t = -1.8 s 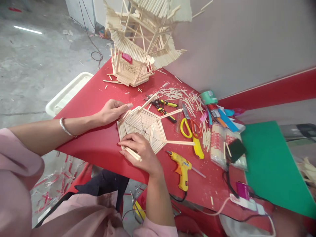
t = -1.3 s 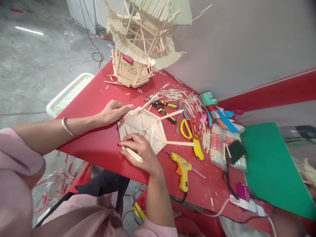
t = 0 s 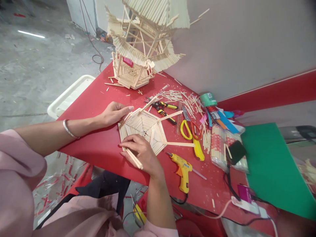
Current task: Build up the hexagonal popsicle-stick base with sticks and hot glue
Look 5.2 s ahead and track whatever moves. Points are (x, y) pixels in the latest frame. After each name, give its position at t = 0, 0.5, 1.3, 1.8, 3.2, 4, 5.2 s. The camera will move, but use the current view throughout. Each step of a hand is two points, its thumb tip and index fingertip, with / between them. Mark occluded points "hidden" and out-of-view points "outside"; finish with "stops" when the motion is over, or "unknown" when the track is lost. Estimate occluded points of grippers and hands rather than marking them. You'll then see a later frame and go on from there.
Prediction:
wooden stick bundle post: (134, 159) (134, 159) (135, 153) stops
left hand: (135, 109)/(120, 118) (135, 109)/(121, 118) (135, 109)/(121, 119) (134, 109)/(121, 119) (135, 109)/(121, 119) (135, 109)/(121, 118) (118, 166)/(129, 146)

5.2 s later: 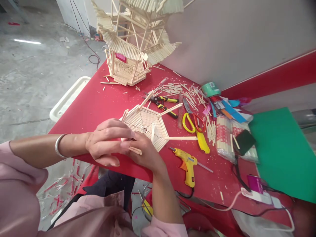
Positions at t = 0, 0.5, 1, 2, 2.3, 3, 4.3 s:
left hand: (117, 166)/(127, 144) (134, 163)/(148, 146) (134, 161)/(152, 140) stops
right hand: (121, 149)/(120, 149) (124, 149)/(117, 135) (123, 148)/(118, 146) stops

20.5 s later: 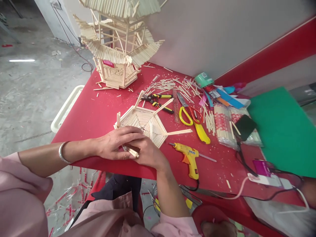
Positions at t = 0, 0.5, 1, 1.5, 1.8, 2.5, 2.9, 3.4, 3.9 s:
clear plastic ruler: (176, 107) (176, 107) (176, 107) (177, 103) (176, 103) (221, 128) (168, 124) (133, 115) (126, 116)
left hand: (133, 159)/(147, 137) (133, 157)/(146, 136) (132, 155)/(144, 137) (131, 156)/(144, 137) (132, 157)/(144, 137) (132, 154)/(143, 138) (132, 152)/(135, 144) (130, 151)/(128, 151) (131, 149)/(121, 153)
right hand: (124, 151)/(118, 146) (125, 153)/(120, 146) (180, 144)/(175, 141) (174, 116)/(176, 114) (180, 112)/(180, 114) (217, 158)/(182, 150) (167, 148)/(164, 147) (138, 129)/(138, 133) (132, 128)/(131, 131)

